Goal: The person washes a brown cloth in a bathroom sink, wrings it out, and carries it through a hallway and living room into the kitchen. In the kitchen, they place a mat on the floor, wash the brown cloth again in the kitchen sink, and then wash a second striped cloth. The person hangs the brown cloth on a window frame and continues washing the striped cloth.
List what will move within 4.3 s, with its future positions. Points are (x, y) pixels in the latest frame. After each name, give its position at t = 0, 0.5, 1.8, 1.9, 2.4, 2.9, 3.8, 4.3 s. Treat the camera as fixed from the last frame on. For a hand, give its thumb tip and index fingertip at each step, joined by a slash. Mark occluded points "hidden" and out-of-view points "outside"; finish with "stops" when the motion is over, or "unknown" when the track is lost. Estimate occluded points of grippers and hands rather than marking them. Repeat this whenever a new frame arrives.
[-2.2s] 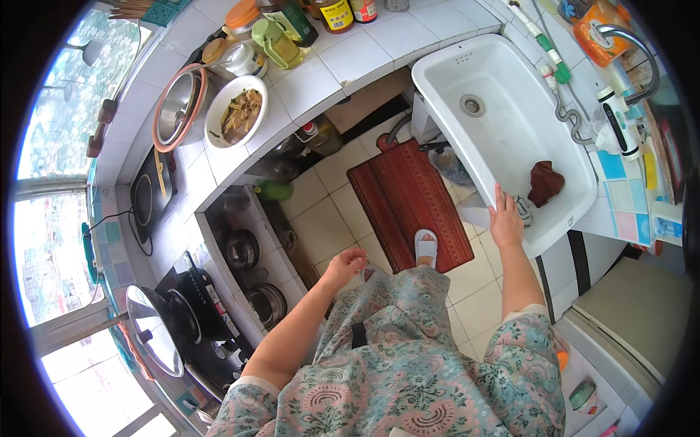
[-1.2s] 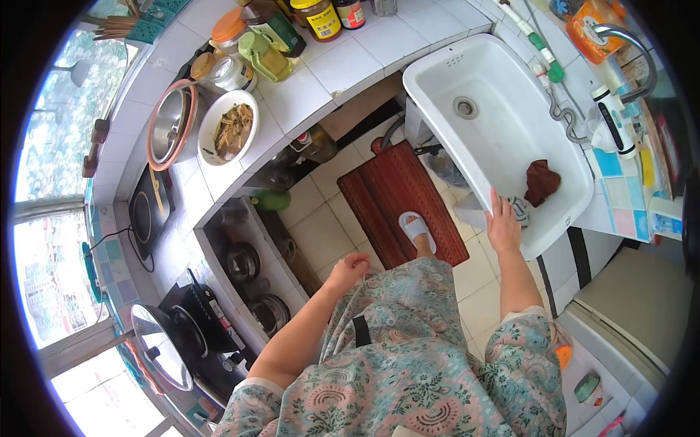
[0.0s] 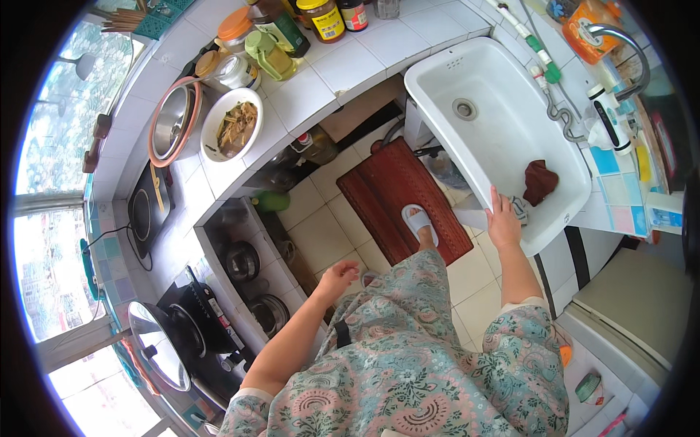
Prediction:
brown cloth: (539, 181) (539, 181) (539, 181) (539, 181) (539, 181) (539, 181) (533, 181) (504, 69)
left hand: (353, 270)/(356, 264) (418, 216)/(421, 212) (548, 49)/(558, 58) (552, 51)/(561, 62) (542, 72)/(543, 70) (526, 51)/(531, 61) (464, 103)/(461, 101) (487, 46)/(491, 62)
right hand: (489, 212)/(494, 188) (481, 215)/(496, 190) (582, 92)/(580, 87) (571, 71)/(556, 60) (546, 63)/(532, 56) (529, 61)/(516, 51) (512, 188)/(516, 191) (516, 86)/(516, 77)

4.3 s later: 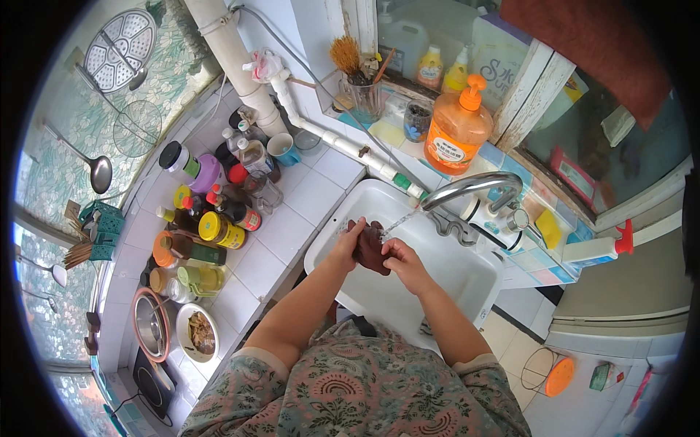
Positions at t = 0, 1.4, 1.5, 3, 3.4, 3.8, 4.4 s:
brown cloth: (372, 248) (379, 249) (374, 251) (391, 247) (387, 237) (388, 246) (389, 239)
left hand: (359, 216)/(369, 224) (383, 213)/(394, 225) (383, 213)/(395, 225) (384, 218)/(394, 224) (378, 210)/(398, 217) (393, 217)/(402, 220) (384, 217)/(393, 226)
right hand: (386, 260)/(384, 250) (379, 234)/(385, 227) (370, 239)/(380, 231) (408, 206)/(409, 208) (392, 245)/(394, 221) (373, 253)/(379, 231) (412, 206)/(406, 212)

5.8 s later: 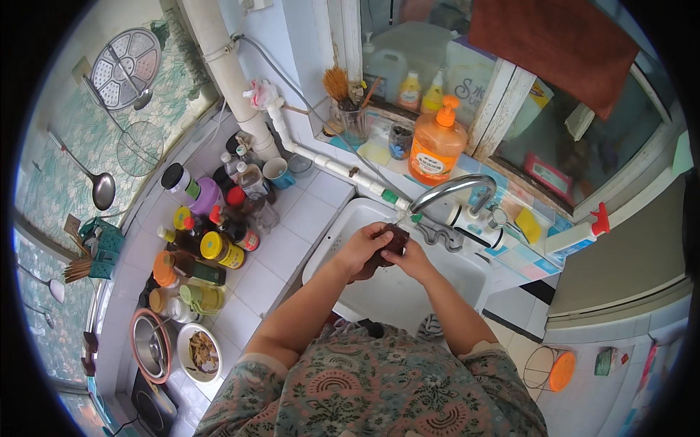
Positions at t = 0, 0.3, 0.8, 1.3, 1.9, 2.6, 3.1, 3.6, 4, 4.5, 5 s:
brown cloth: (385, 249) (382, 265) (396, 271) (371, 252) (381, 257) (383, 256) (373, 258) (385, 262) (376, 252) (382, 251) (393, 260)
left hand: (388, 229)/(394, 228) (366, 234)/(372, 223) (394, 246)/(394, 247) (358, 220)/(363, 226) (371, 231)/(382, 236) (352, 219)/(362, 226) (364, 232)/(375, 246) (375, 237)/(386, 240) (358, 226)/(368, 230) (377, 228)/(385, 244) (381, 231)/(383, 237)
right hand: (385, 254)/(391, 238) (397, 242)/(393, 244) (395, 255)/(398, 249) (410, 267)/(406, 263) (387, 243)/(380, 236) (414, 250)/(391, 249) (357, 274)/(365, 261) (380, 238)/(388, 244) (397, 241)/(383, 245) (350, 270)/(366, 273) (410, 243)/(404, 248)

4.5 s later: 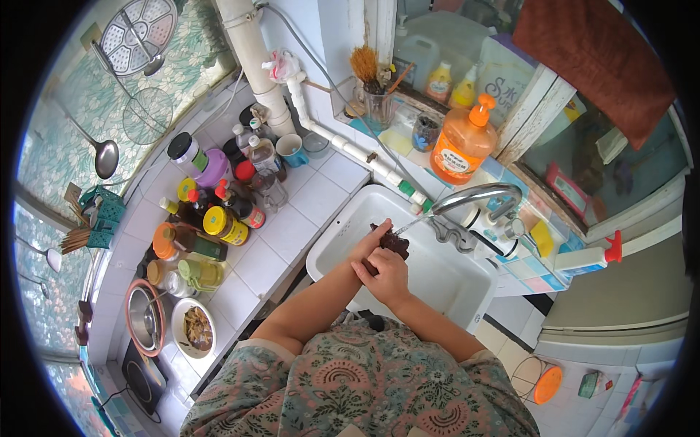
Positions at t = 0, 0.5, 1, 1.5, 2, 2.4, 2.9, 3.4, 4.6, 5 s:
brown cloth: (392, 247) (400, 255) (384, 242) (391, 251) (386, 244) (381, 259) (401, 245) (391, 240) (382, 256) (389, 244)
left hand: (388, 221)/(395, 239) (392, 224)/(393, 230) (367, 213)/(375, 219) (374, 228)/(375, 222) (385, 260)/(386, 244) (383, 271)/(390, 268) (384, 239)/(395, 227) (376, 247)/(382, 235) (394, 265)/(399, 253) (380, 257)/(386, 233)
right hand: (357, 264)/(373, 268) (419, 238)/(411, 242) (376, 265)/(386, 236) (411, 235)/(395, 227) (406, 244)/(403, 229) (400, 257)/(396, 235) (395, 260)/(397, 253) (397, 259)/(411, 230) (409, 242)/(404, 231) (399, 251)/(399, 242)

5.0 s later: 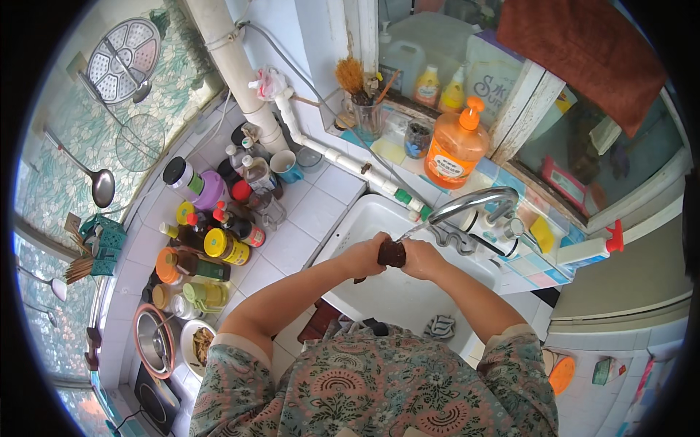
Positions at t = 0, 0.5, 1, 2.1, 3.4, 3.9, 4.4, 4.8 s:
brown cloth: (392, 253) (394, 254) (379, 267) (399, 261) (408, 267) (411, 282) (418, 265) (421, 269)
left hand: (384, 267)/(388, 243) (379, 251)/(399, 239) (385, 266)/(389, 265) (386, 248)/(389, 241) (406, 285)/(403, 277) (398, 305)/(402, 295) (404, 255)/(408, 248) (410, 255)/(415, 249)
right hand: (402, 260)/(401, 251) (391, 267)/(389, 261) (400, 275)/(398, 244) (396, 282)/(396, 275) (484, 266)/(501, 252) (428, 285)/(427, 268) (407, 282)/(411, 275) (417, 289)/(416, 280)

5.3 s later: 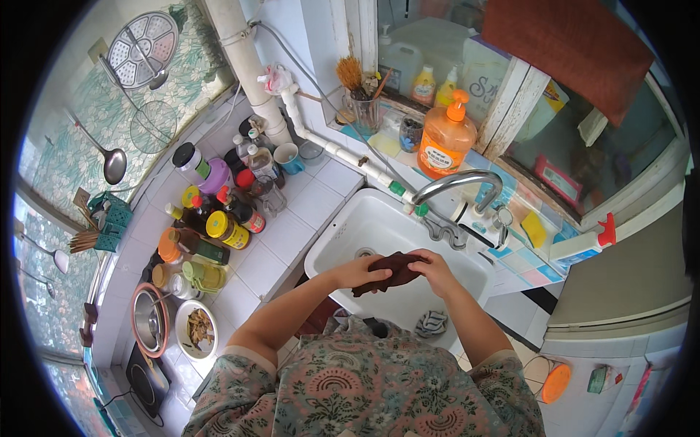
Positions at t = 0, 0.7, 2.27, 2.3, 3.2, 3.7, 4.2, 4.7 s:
brown cloth: (392, 271) (345, 290) (301, 202) (309, 205) (331, 191) (282, 250) (245, 298) (219, 315)
white bowl of food: (197, 329) (197, 329) (197, 329) (197, 329) (197, 329) (197, 329) (195, 328) (200, 371)
left hand: (389, 274)/(389, 266) (315, 270)/(314, 264) (274, 244)/(275, 233) (278, 250)/(277, 240) (269, 290)/(271, 287) (251, 309)/(257, 311) (223, 352)/(224, 350) (233, 397)/(231, 391)
right hand: (409, 265)/(405, 257) (368, 249)/(359, 248) (342, 175)/(352, 163) (340, 180)/(352, 166) (323, 194)/(329, 177) (284, 274)/(277, 255) (256, 317)/(244, 305) (231, 332)/(216, 321)

